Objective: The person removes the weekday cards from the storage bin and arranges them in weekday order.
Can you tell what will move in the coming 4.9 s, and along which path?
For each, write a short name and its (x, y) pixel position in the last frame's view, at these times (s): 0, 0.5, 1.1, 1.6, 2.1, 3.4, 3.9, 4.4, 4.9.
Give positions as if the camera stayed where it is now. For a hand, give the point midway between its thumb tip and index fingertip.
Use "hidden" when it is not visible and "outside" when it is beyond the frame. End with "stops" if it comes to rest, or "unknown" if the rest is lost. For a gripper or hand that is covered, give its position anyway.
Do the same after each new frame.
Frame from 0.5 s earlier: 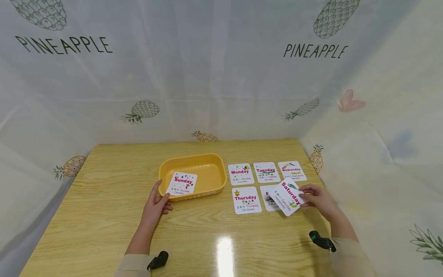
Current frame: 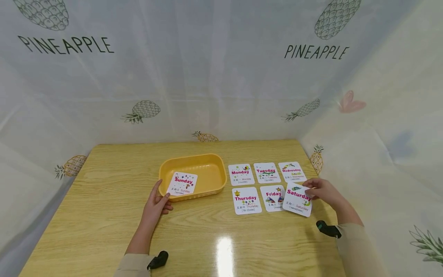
right hand: (307, 191) (305, 192) (304, 191) (303, 194) (302, 194) (298, 189) (275, 177) (249, 172) (220, 173)

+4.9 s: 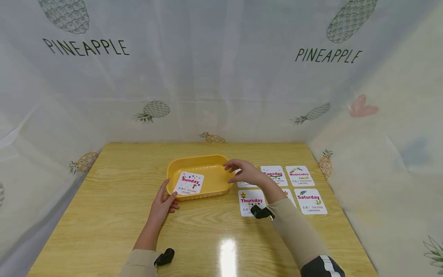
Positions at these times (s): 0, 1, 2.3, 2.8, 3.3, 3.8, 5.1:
Sunday word card: (190, 184) (190, 184) (189, 184) (188, 184) (188, 183) (188, 182) (196, 173)
right hand: (227, 174) (201, 178) (197, 184) (195, 185) (196, 184) (197, 180) (208, 165)

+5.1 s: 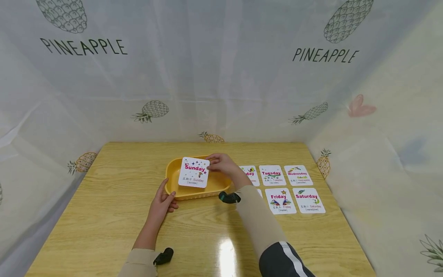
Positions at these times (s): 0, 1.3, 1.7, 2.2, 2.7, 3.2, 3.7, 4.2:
Sunday word card: (195, 172) (236, 194) (245, 203) (252, 214) (255, 225) (257, 231) stops
right hand: (207, 164) (245, 181) (253, 190) (261, 206) (265, 218) (265, 226) stops

